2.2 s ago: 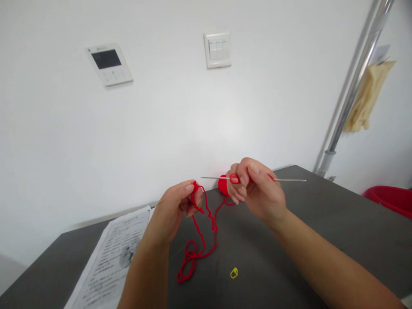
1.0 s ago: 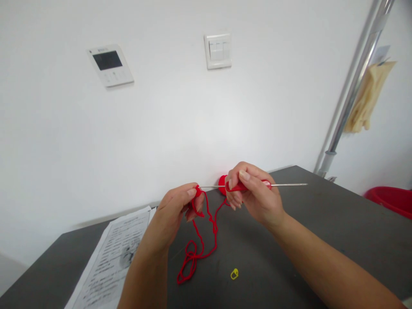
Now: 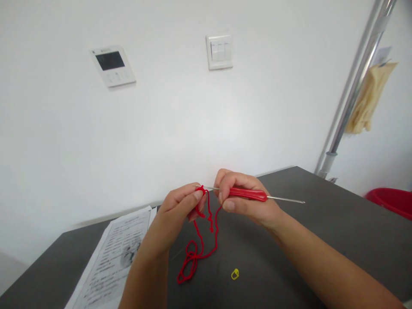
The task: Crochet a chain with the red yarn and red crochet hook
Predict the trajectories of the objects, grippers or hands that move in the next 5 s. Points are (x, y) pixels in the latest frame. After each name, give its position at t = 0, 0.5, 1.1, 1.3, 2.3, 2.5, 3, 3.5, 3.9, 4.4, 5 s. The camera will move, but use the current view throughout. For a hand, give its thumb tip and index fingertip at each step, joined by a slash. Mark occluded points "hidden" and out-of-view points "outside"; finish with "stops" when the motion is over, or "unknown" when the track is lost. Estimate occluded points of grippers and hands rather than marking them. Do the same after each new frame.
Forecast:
red-handled crochet hook: (247, 194) (241, 191) (243, 183) (243, 182) (235, 176) (240, 171) (235, 177) (231, 186) (243, 190) (240, 197) (242, 198)
red yarn: (201, 196) (210, 194) (216, 191) (218, 191) (217, 189) (225, 181) (213, 190) (210, 196) (215, 190) stops
left hand: (203, 191)/(197, 213) (212, 192)/(212, 212) (209, 191)/(211, 211) (206, 188)/(208, 206) (189, 173)/(197, 182) (172, 180)/(171, 187) (188, 166)/(200, 179) (167, 183)/(166, 173) (200, 176)/(212, 177) (213, 189)/(211, 173) (213, 189)/(209, 175)
right hand: (220, 208)/(222, 202) (214, 193)/(212, 189) (215, 189)/(223, 184) (218, 188)/(225, 182) (218, 189)/(220, 185) (227, 180)/(227, 176) (216, 187)/(218, 184) (209, 198)/(215, 194) (214, 191)/(223, 189) (212, 191)/(218, 193) (221, 189)/(213, 194)

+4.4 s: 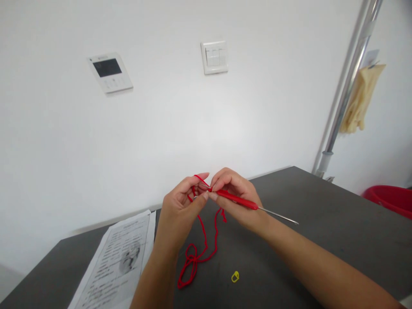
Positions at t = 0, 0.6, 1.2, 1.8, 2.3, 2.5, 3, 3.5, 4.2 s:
red-handled crochet hook: (237, 199) (239, 200) (226, 211) (234, 193) (236, 198) (240, 193) (244, 189) stops
red yarn: (210, 191) (209, 192) (202, 190) (204, 192) (203, 199) (200, 199) (195, 199) stops
left hand: (211, 191)/(209, 175) (211, 191)/(206, 178) (210, 186)/(202, 171) (212, 193)/(207, 175) (209, 200)/(210, 181) (207, 201)/(208, 180) (199, 199)/(202, 179) (201, 200)/(200, 178) (199, 195)/(198, 178)
right hand: (209, 194)/(216, 196) (218, 192)/(211, 197) (208, 200)/(202, 192) (212, 194)/(205, 194) (210, 202)/(207, 204) (212, 201)/(209, 200) (219, 194)/(215, 194) stops

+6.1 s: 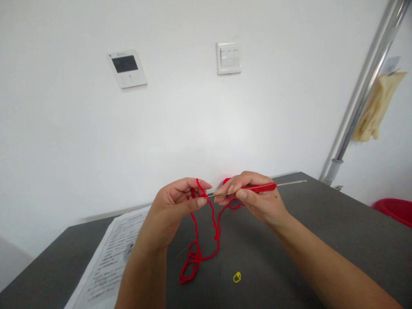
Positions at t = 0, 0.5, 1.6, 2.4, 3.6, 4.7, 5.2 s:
red-handled crochet hook: (258, 188) (256, 212) (258, 207) (257, 207) (261, 207) (260, 204) (258, 202)
right hand: (235, 194)/(231, 193) (224, 207)/(222, 211) (224, 204)/(224, 210) (224, 204)/(223, 209) (225, 206)/(226, 210) (225, 206)/(226, 206) (223, 206)/(226, 206)

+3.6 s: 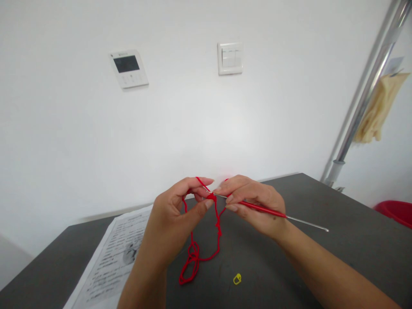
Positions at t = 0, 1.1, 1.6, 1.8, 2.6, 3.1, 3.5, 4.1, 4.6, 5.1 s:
red-handled crochet hook: (261, 209) (261, 205) (259, 203) (259, 206) (254, 184) (250, 182) (261, 183) (251, 206) (254, 199) (255, 196)
red yarn: (212, 197) (212, 198) (212, 197) (213, 198) (215, 199) (212, 192) (210, 190) (219, 192) stops
left hand: (209, 197)/(212, 183) (213, 197)/(214, 183) (211, 196)/(212, 182) (213, 196)/(212, 176) (214, 197)/(220, 189) (209, 191)/(208, 191) (207, 190)/(208, 191) (221, 193)/(218, 187) (219, 189)/(220, 185) (211, 181)/(211, 188)
right hand: (225, 207)/(227, 211) (225, 207)/(226, 207) (224, 207)/(226, 207) (222, 207)/(224, 208) (236, 193)/(235, 193) (229, 185)/(231, 188) (232, 184)/(235, 185) (221, 193)/(219, 196) stops

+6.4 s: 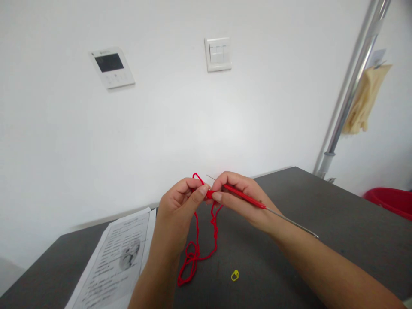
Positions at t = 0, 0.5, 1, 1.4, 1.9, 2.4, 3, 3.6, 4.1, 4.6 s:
red-handled crochet hook: (245, 197) (244, 203) (244, 204) (245, 203) (245, 203) (247, 200) (266, 201) (264, 199) (262, 200) (261, 192)
left hand: (207, 185)/(206, 191) (204, 184)/(204, 192) (202, 183)/(202, 192) (198, 181)/(200, 189) (206, 185)/(207, 190) stops
right hand: (209, 195)/(214, 197) (210, 198)/(214, 199) (211, 199)/(213, 200) (210, 199)/(213, 200) (210, 199)/(213, 200) (210, 192)/(214, 196) (246, 181)/(216, 204) (244, 178)/(215, 203) (241, 180)/(213, 204) (241, 170)/(217, 201)

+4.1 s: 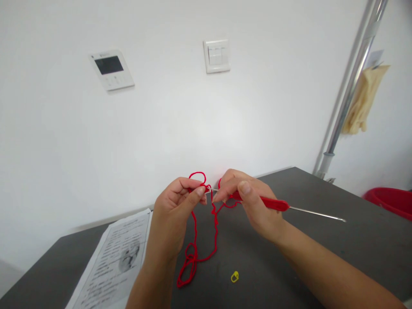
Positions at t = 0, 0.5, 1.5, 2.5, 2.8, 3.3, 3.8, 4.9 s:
red-handled crochet hook: (260, 201) (259, 193) (261, 206) (261, 198) (261, 196) (262, 194) (259, 193) (248, 181)
left hand: (206, 186)/(201, 188) (207, 187)/(203, 188) (201, 186)/(199, 186) (205, 189)/(200, 189) (205, 188)/(201, 189) (206, 188)/(202, 190) (210, 192)/(207, 186) (182, 175)/(182, 188)
right hand: (239, 181)/(212, 205) (239, 171)/(215, 201) (243, 189)/(213, 208) (248, 177)/(216, 205) (246, 176)/(217, 204) (242, 174)/(217, 205) (237, 180)/(218, 207) (226, 184)/(220, 183)

